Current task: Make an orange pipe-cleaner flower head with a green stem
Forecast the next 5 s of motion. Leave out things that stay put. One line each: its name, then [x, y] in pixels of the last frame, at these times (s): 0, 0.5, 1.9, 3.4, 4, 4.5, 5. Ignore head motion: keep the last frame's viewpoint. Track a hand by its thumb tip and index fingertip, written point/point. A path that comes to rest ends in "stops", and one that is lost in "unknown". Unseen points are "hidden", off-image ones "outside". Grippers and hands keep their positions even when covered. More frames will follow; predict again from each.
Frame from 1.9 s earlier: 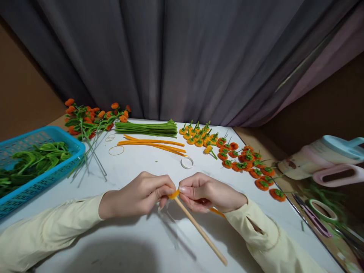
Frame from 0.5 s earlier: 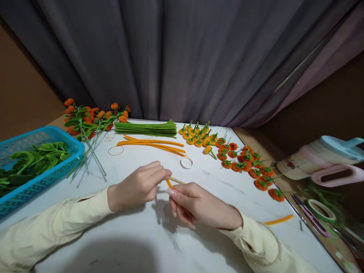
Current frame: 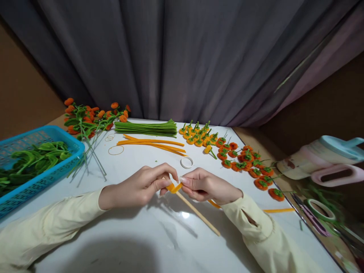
wooden stick: [192, 207] [194, 187] [184, 203] [197, 207] [178, 176] [182, 212] [186, 183]
orange pipe cleaner: [177, 188] [170, 174] [174, 188] [173, 190] [180, 209] [188, 195] [185, 196]
left hand: [169, 180]/[175, 182] [166, 166]/[175, 162] [167, 177]/[168, 189] [169, 188]/[180, 184] [165, 174]/[167, 176] [170, 182]/[159, 192] [168, 171]/[172, 172]
right hand: [179, 179]/[195, 195] [172, 174]/[169, 190] [177, 186]/[189, 198] [176, 186]/[172, 203] [167, 180]/[161, 194] [174, 186]/[182, 196] [171, 179]/[173, 190]

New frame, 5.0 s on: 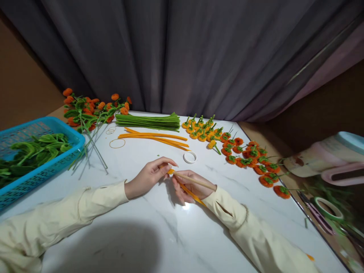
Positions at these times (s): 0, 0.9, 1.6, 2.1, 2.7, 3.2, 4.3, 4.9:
wooden stick: [190, 179] [184, 171] [190, 199] [189, 184] [191, 180] [178, 178] [194, 177] [190, 178]
orange pipe cleaner: [189, 192] [187, 193] [175, 185] [193, 192] [188, 201] [179, 188] [196, 193] [192, 197]
left hand: [171, 166]/[175, 167] [168, 170]/[173, 171] [174, 182]/[173, 189] [171, 176]/[171, 179] [171, 178]/[180, 177] [166, 179]/[173, 180] [175, 167]/[173, 175] [171, 171]/[177, 174]
right hand: [174, 174]/[176, 185] [170, 181]/[166, 186] [179, 179]/[188, 190] [176, 181]/[177, 192] [170, 189]/[168, 204] [169, 195]/[180, 207] [180, 175]/[180, 192] [172, 173]/[163, 194]

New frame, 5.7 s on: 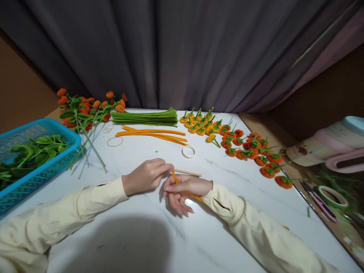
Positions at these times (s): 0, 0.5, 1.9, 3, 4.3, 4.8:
wooden stick: [183, 171] [174, 181] [182, 165] [176, 180] [185, 163] [182, 163]
orange pipe cleaner: [176, 180] [195, 192] [173, 168] [172, 180] [181, 179] [179, 183]
left hand: [168, 170]/[172, 172] [167, 178]/[173, 182] [164, 165]/[174, 163] [168, 183]/[177, 183] [166, 158]/[172, 157] [163, 167]/[176, 164]
right hand: [166, 187]/[165, 196] [168, 183]/[182, 199] [167, 171]/[173, 188] [180, 191]/[186, 201] [174, 166]/[175, 176] [172, 165]/[169, 174]

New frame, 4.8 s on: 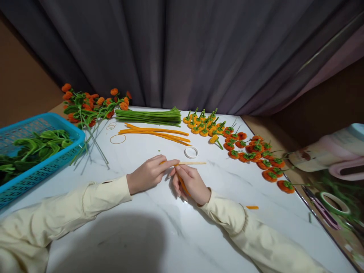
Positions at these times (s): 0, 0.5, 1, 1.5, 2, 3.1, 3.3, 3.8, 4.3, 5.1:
wooden stick: [185, 163] [179, 160] [171, 171] [173, 200] [187, 163] [169, 186] [174, 191] [185, 157] [181, 164] [169, 187]
orange pipe cleaner: [182, 183] [186, 182] [183, 183] [169, 186] [182, 181] [168, 183] [171, 181] [184, 178] [178, 171] [172, 184]
left hand: [166, 166]/[180, 164] [165, 164]/[175, 160] [158, 161]/[167, 167] [166, 180]/[167, 190] [171, 155]/[178, 157] [155, 170]/[167, 181] [160, 171]/[168, 183] [170, 155]/[178, 151] [158, 162]/[175, 162] [155, 171]/[165, 180]
right hand: [175, 165]/[172, 174] [174, 163]/[167, 168] [172, 175]/[166, 184] [176, 187]/[178, 197] [175, 165]/[171, 178] [176, 184]/[176, 199] [176, 182]/[181, 191] [175, 164]/[171, 179] [171, 172]/[169, 183] [175, 187]/[178, 203]

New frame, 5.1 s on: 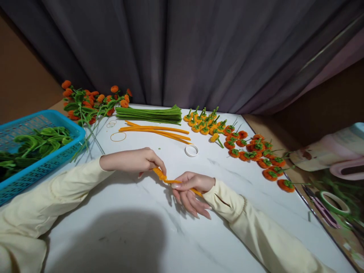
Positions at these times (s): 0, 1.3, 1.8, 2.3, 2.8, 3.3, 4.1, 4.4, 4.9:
wooden stick: [169, 184] [181, 162] [172, 178] [178, 172] [189, 164] [189, 172] [188, 172] [183, 169] [182, 168]
orange pipe cleaner: [172, 182] [178, 169] [170, 176] [173, 170] [183, 166] [180, 170] [179, 170] [178, 174] [177, 173]
left hand: [156, 169]/[165, 178] [157, 159]/[174, 161] [150, 162]/[167, 171] [161, 164]/[169, 166] [167, 158]/[178, 159] [169, 174]/[186, 173] [166, 171]/[182, 173] [161, 166]/[176, 168] [156, 164]/[178, 168]
right hand: [175, 185]/[178, 200] [171, 172]/[169, 185] [175, 177]/[179, 192] [181, 177]/[181, 187] [170, 174]/[172, 187] [166, 182]/[171, 197] [165, 183]/[173, 198] [167, 181]/[174, 196] [167, 181]/[174, 195]

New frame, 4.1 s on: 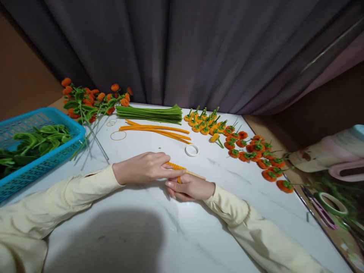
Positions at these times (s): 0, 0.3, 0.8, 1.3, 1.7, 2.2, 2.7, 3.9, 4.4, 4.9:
wooden stick: [188, 171] [184, 169] [183, 168] [176, 167] [174, 161] [171, 171] [174, 186] [189, 167] [173, 169] hidden
orange pipe cleaner: [179, 169] [179, 173] [177, 172] [173, 171] [173, 164] [171, 170] [170, 182] [183, 166] [172, 168] [166, 178]
left hand: [166, 171]/[182, 173] [162, 165]/[177, 168] [157, 164]/[178, 167] [148, 157]/[172, 164] [145, 153]/[170, 158] [140, 157]/[166, 166] [159, 167]/[169, 175] [161, 160]/[178, 158] [146, 158]/[163, 163] unknown
right hand: [166, 182]/[173, 198] [167, 180]/[174, 195] [167, 180]/[174, 194] [167, 179]/[173, 194] [171, 169]/[172, 187] [173, 172]/[179, 187] [179, 180]/[189, 193] [174, 175]/[180, 190] [174, 175]/[181, 189] [177, 178]/[184, 192]

